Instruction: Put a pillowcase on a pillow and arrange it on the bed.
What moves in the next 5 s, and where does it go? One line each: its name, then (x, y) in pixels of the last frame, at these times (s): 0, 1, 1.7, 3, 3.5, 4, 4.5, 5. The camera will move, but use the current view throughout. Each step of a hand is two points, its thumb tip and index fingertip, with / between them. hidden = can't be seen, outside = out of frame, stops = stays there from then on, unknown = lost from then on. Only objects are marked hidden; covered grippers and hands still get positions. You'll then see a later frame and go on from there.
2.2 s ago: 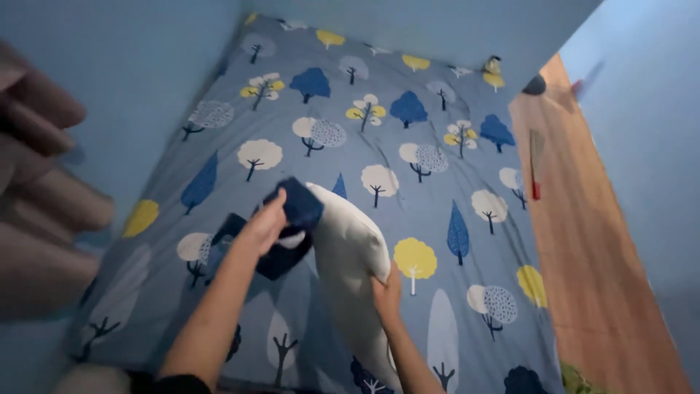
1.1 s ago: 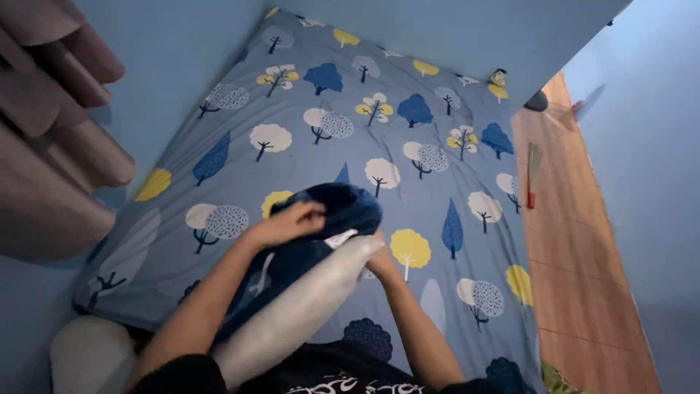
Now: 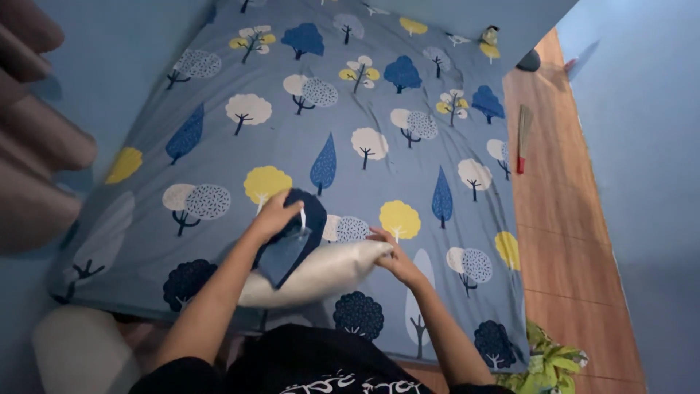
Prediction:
white pillow: (317, 275) (318, 254) stops
navy tree-print pillowcase: (291, 239) (297, 244) (315, 236) (282, 200) (283, 195) (321, 231) (301, 221) (296, 226)
left hand: (304, 201)/(297, 191) (318, 217)/(298, 219) (318, 220)/(347, 226) (277, 157)/(283, 165) (247, 153)/(238, 145) (305, 224)/(311, 217) (297, 211)/(305, 201) (274, 219)/(264, 208)
right hand: (372, 263)/(370, 229) (323, 245)/(321, 239) (328, 214)/(326, 192) (336, 234)/(342, 202) (338, 218)/(332, 208) (304, 233)/(316, 211) (320, 223)/(319, 207) (333, 220)/(329, 214)

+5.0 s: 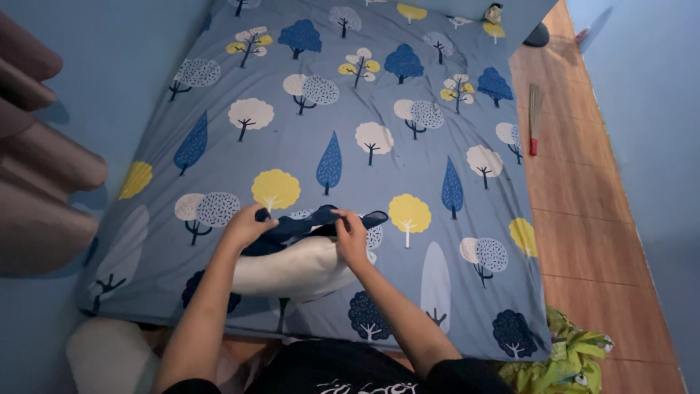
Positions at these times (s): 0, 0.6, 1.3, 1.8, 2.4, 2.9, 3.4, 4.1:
white pillow: (293, 271) (293, 271) (295, 286) (304, 283) (317, 276) (353, 283) (363, 267) (338, 312)
navy tree-print pillowcase: (301, 228) (280, 227) (272, 228) (263, 216) (257, 226) (256, 223) (270, 212) (271, 193)
left hand: (278, 222)/(268, 211) (228, 184)/(223, 188) (264, 201)/(252, 207) (229, 195)/(231, 198) (236, 173)/(243, 201) (228, 166)/(236, 190) (265, 143)/(265, 159) (328, 187)/(322, 197)
right hand: (338, 219)/(333, 213) (325, 247)/(324, 234) (338, 284)/(346, 250) (344, 258)/(347, 237) (363, 260)/(357, 248) (397, 239)/(400, 231) (405, 234)/(402, 224) (334, 217)/(333, 207)

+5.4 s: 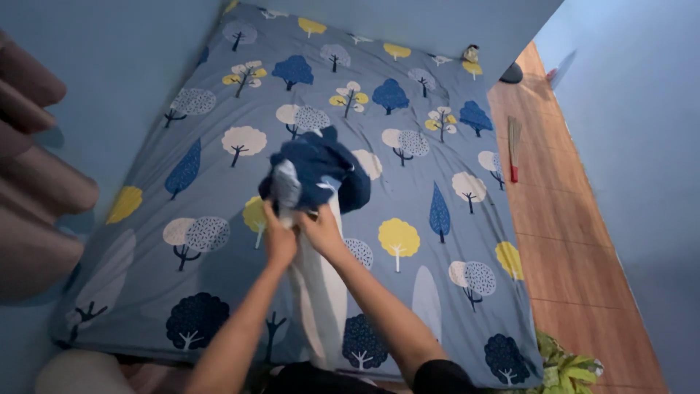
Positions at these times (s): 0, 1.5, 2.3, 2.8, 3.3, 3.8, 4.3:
white pillow: (319, 287) (319, 297) (310, 301) (309, 304) (321, 320) (321, 322) (325, 318)
navy tree-print pillowcase: (314, 173) (317, 201) (310, 208) (316, 210) (322, 241) (320, 236) (325, 231)
left hand: (297, 226)/(269, 199) (267, 232)/(253, 226) (250, 218)/(244, 212) (257, 215)/(253, 210) (305, 294)/(311, 285) (287, 262)/(268, 263) (296, 246)/(277, 243)
right hand: (294, 211)/(302, 188) (379, 216)/(396, 215) (355, 245)/(367, 248) (343, 249)/(338, 234) (357, 259)/(359, 250) (362, 250)/(372, 247) (387, 242)/(387, 249)

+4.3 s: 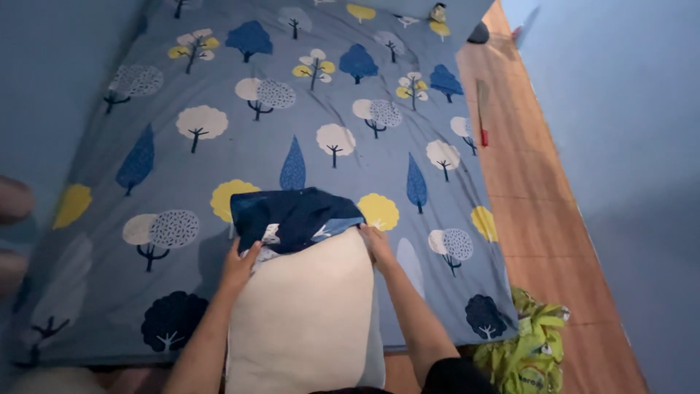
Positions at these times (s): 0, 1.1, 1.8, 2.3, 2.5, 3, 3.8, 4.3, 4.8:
white pillow: (304, 306) (299, 307) (299, 330) (304, 346) (304, 355) (299, 328) hidden hidden hidden
navy tree-print pillowcase: (295, 218) (290, 226) (291, 262) (285, 282) (286, 290) (283, 275) (292, 234) (294, 241) (300, 243)
left hand: (265, 238)/(244, 235) (246, 254)/(218, 253) (220, 293)/(218, 286) (254, 329)/(245, 316) (221, 345)/(223, 348) (224, 327)/(225, 326) (176, 224)/(170, 202) (152, 221)/(166, 221) (193, 217)/(189, 209)
right hand: (362, 222)/(362, 228) (367, 255)/(367, 243) (358, 306)/(360, 316) (367, 334)/(367, 324) (358, 341)/(361, 329) (355, 312)/(355, 311) (417, 191)/(405, 177) (429, 201)/(408, 192) (409, 210)/(405, 205)

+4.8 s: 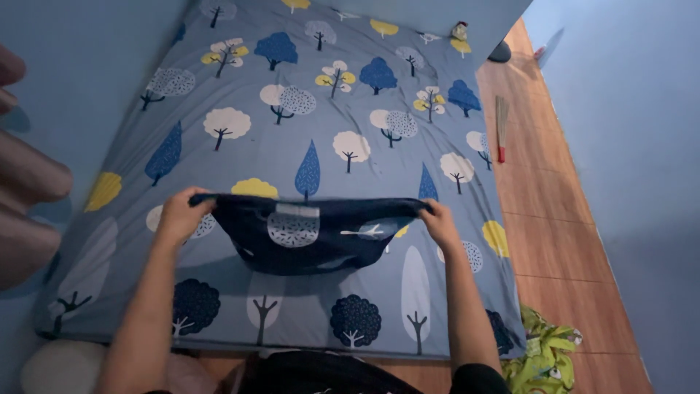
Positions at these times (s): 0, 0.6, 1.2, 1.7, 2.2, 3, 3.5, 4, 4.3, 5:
navy tree-print pillowcase: (311, 234) (305, 235) (308, 226) (287, 226) (301, 221) (299, 245) (299, 205) (300, 211) stops
left hand: (214, 201)/(211, 194) (223, 194)/(212, 200) (194, 232)/(191, 233) (194, 228)/(180, 224) (235, 206)/(230, 212) (235, 241)/(225, 249) (226, 207)/(228, 216) (292, 192)/(292, 176) (283, 188)/(281, 176) (226, 227)/(223, 226)
right hand: (418, 211)/(415, 206) (320, 264)/(321, 215) (317, 232)/(324, 219) (363, 232)/(363, 228) (364, 222)/(368, 221) (366, 245)/(367, 247) (370, 211)/(372, 219) (303, 189)/(306, 177) (315, 193)/(317, 181) (376, 242)/(374, 249)

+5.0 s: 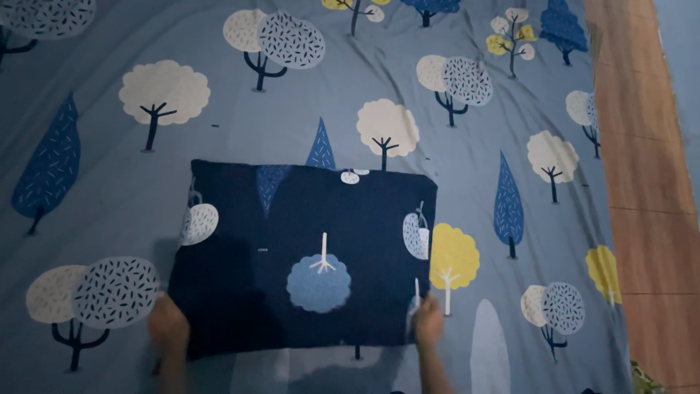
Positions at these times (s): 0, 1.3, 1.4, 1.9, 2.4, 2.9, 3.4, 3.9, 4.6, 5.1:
navy tree-print pillowcase: (304, 258) (312, 260) (312, 260) (312, 260) (312, 260) (312, 260) (307, 259) (290, 326) (274, 364) (302, 257)
left hand: (174, 295)/(168, 292) (184, 216)/(157, 219) (222, 201)/(205, 188) (236, 208)/(222, 189) (308, 264)/(305, 243) (230, 271)/(217, 248) (205, 260)/(189, 259) (123, 349)/(119, 330) outside (192, 270)/(183, 251)
right hand: (431, 296)/(425, 299) (423, 224)/(434, 219) (403, 210)/(415, 196) (399, 211)/(410, 197) (313, 265)/(309, 242) (378, 267)/(386, 246) (401, 250)/(408, 249) (456, 327)/(448, 310) (578, 365)/(530, 326) (428, 264)/(421, 255)

